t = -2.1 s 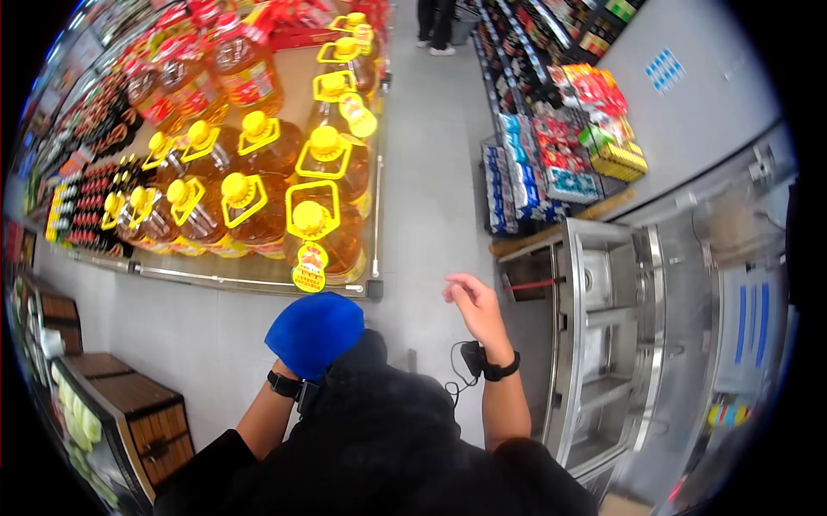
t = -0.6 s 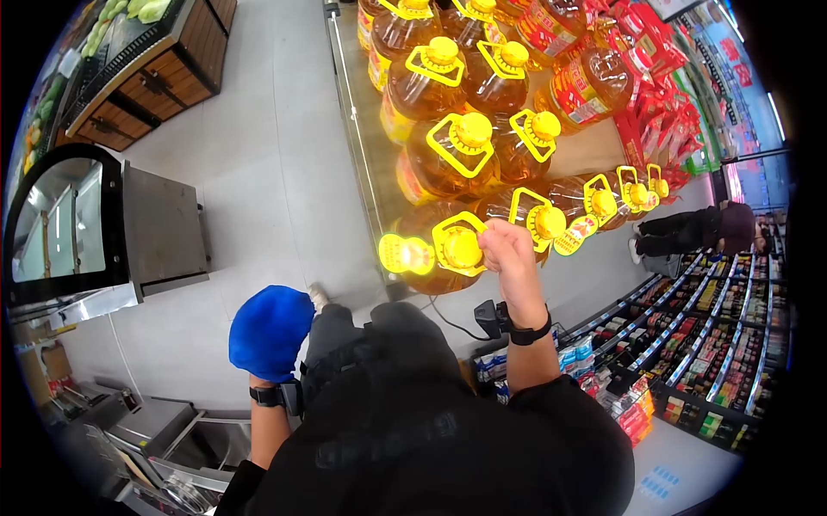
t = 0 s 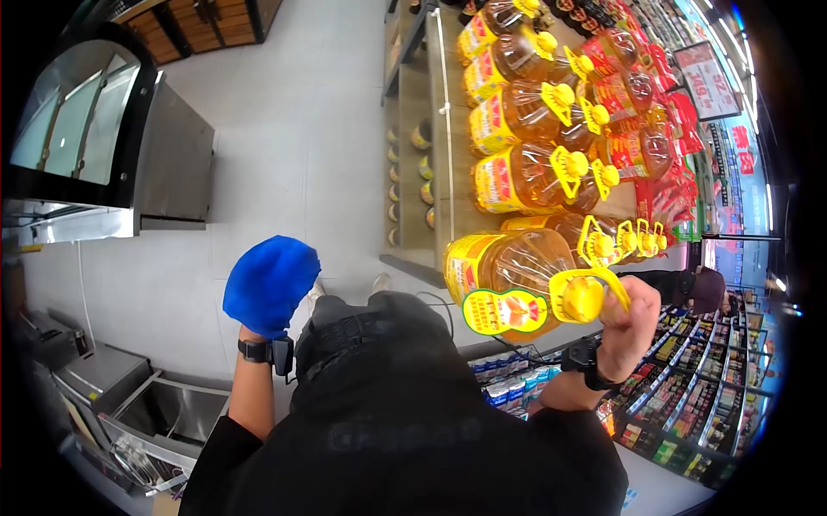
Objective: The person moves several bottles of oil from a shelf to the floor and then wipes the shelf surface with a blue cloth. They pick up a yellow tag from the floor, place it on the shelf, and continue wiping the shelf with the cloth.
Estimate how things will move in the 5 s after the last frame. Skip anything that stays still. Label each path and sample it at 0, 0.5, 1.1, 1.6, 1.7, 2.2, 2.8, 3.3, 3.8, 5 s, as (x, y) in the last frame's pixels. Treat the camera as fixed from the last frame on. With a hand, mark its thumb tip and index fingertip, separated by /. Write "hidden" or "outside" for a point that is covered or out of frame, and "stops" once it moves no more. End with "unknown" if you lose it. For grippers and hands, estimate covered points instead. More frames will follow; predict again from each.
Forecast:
blue cloth: (270, 285) (217, 290) (234, 299) (272, 294) (279, 291) (285, 294) (299, 293) (311, 285) (324, 281) (306, 267)
oil bottle with yellow cap: (519, 280) (351, 249) (349, 241) (366, 244) (367, 246) (367, 261) (367, 257) (371, 246) (372, 240) (372, 249)
left hand: (296, 287)/(282, 258) (218, 292)/(222, 271) (226, 298)/(238, 290) (261, 288)/(275, 284) (266, 285)/(280, 283) (273, 286)/(289, 284) (287, 285)/(302, 283) (300, 279)/(314, 277) (314, 278)/(324, 276) (301, 264)/(313, 258)
right hand: (643, 300)/(608, 300) (383, 251)/(378, 254) (351, 245)/(354, 246) (357, 254)/(364, 258) (360, 256)/(368, 259) (367, 262)/(368, 262) (367, 260)/(369, 261) (370, 252)/(373, 253) (375, 241)/(377, 245) (374, 245)/(371, 244)

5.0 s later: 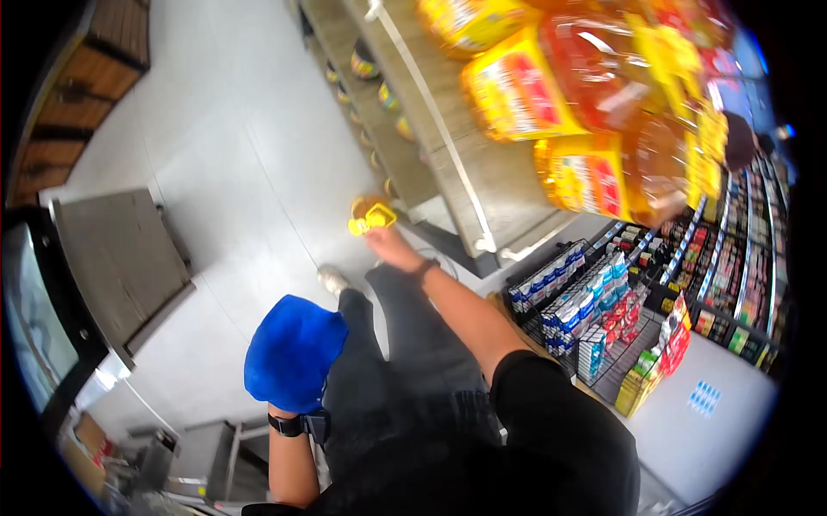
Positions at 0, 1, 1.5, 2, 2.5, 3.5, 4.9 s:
blue cloth: (293, 352) (373, 431) (510, 435) (508, 472) (389, 461) (210, 430) (299, 322)
oil bottle with yellow cap: (618, 172) (618, 172) (618, 172) (634, 178) (679, 251) (271, 245) (339, 183)
left hand: (284, 357)/(296, 330) (407, 414)/(409, 362) (508, 438)/(532, 375) (524, 457)/(526, 415) (408, 446)/(385, 407) (209, 433)/(206, 407) (290, 323)/(297, 308)
right hand: (369, 240)/(365, 239) (727, 251)/(727, 222) (717, 206)/(726, 173) (752, 209)/(741, 198) unknown

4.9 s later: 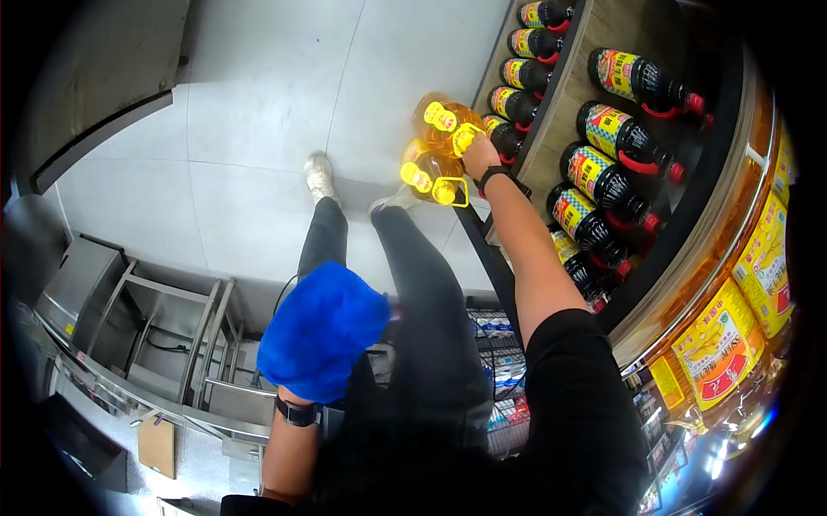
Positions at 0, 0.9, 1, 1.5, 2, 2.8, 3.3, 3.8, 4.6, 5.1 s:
blue cloth: (322, 332) (357, 332) (356, 333) (330, 437) hidden outside outside outside outside outside
oil bottle with yellow cap: (693, 373) (693, 373) (693, 373) (693, 373) (693, 373) (693, 373) (687, 385) (689, 421) (647, 503) outside
left hand: (308, 328)/(324, 299) (353, 331)/(368, 294) (341, 328)/(365, 298) (330, 441)/(365, 395) outside outside outside outside outside outside
right hand: (469, 163)/(474, 159) (478, 161)/(481, 150) (479, 171)/(477, 153) (454, 255)/(452, 243) outside (689, 443)/(694, 436) (719, 421)/(711, 417) (701, 463)/(695, 458) unknown

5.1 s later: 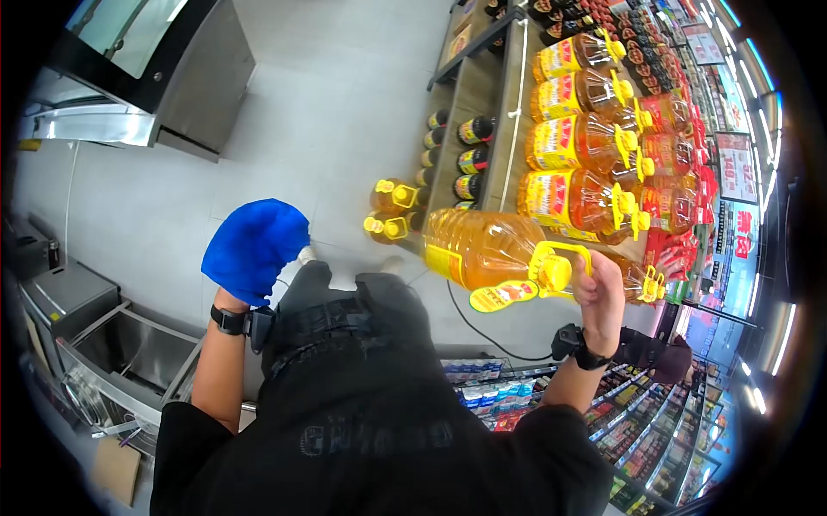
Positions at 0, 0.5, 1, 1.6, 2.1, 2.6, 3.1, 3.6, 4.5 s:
blue cloth: (255, 249) (217, 224) (289, 165) (328, 154) (342, 147) (356, 133) (320, 152) (269, 240) (560, 322)
oil bottle with yellow cap: (488, 252) (388, 158) (396, 138) (401, 154) (400, 160) (403, 155) (406, 163) stops
left hand: (262, 247)/(271, 216) (225, 218)/(235, 203) (280, 155)/(299, 154) (322, 144)/(329, 149) (337, 139)/(344, 145) (350, 126)/(358, 131) (309, 143)/(331, 142) (294, 224)/(304, 202) (565, 321)/(560, 314)
right hand: (605, 258)/(578, 261) (438, 131)/(440, 144) (411, 131)/(409, 138) (416, 150)/(415, 157) (414, 157)/(411, 168) (420, 155)/(418, 158) (388, 173)/(386, 174) (332, 175)/(328, 174) (577, 348)/(574, 339)

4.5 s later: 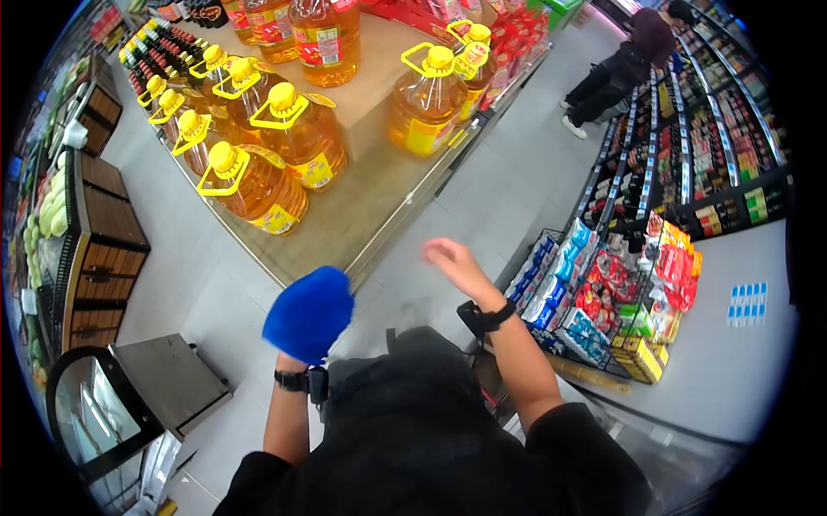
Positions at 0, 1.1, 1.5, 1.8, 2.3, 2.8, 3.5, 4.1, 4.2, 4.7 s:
blue cloth: (309, 315) (306, 297) (306, 298) (246, 267) (221, 216) (227, 228) stops
left hand: (313, 305)/(329, 287) (284, 314)/(284, 296) (271, 306)/(281, 305) (221, 277)/(219, 268) (206, 223)/(205, 217) (222, 249)/(218, 245) (383, 98)/(377, 88) (453, 30)/(433, 30) (459, 31)/(441, 31) (458, 39)/(455, 56)
right hand: (428, 254)/(422, 247) (323, 277)/(319, 279) (323, 270)/(318, 274) (271, 260)/(265, 256) (362, 233)/(357, 230) (420, 207)/(414, 204) (503, 63)/(496, 62) (465, 20)/(457, 12) stops

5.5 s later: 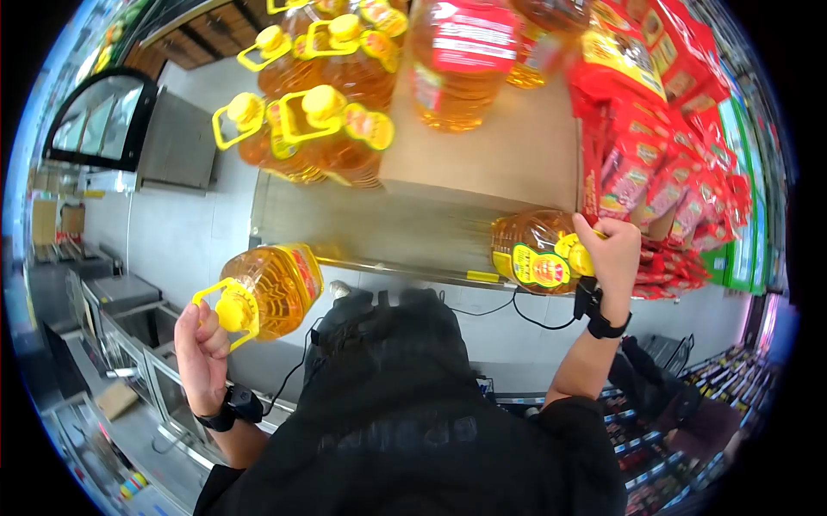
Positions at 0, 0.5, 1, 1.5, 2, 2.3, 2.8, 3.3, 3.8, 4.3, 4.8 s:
oil bottle with yellow cap: (267, 292) (230, 327) (201, 347) (187, 356) (171, 303) (186, 264) (205, 245) (214, 240) (238, 214) (266, 197) (287, 196)
oil bottle with yellow cap: (540, 252) (415, 263) (167, 293) (151, 261) (203, 211) (231, 206) (261, 214) (283, 222) stops
left hand: (187, 305)/(200, 319) (162, 337)/(169, 343) (149, 355)/(153, 359) (134, 360)/(138, 363) (129, 299)/(131, 303) (155, 260)/(155, 264) (179, 237)/(178, 240) (191, 228)/(189, 232) (218, 202)/(215, 206) (251, 187)/(252, 192) (276, 189)/(276, 191)
right hand: (579, 218)/(597, 243) (483, 250)/(484, 280) (118, 275)/(135, 281) (129, 237)/(134, 243) (191, 199)/(194, 204) (227, 194)/(226, 201) (262, 208)/(259, 213) (282, 220)/(282, 222) (281, 223)/(281, 226) stops

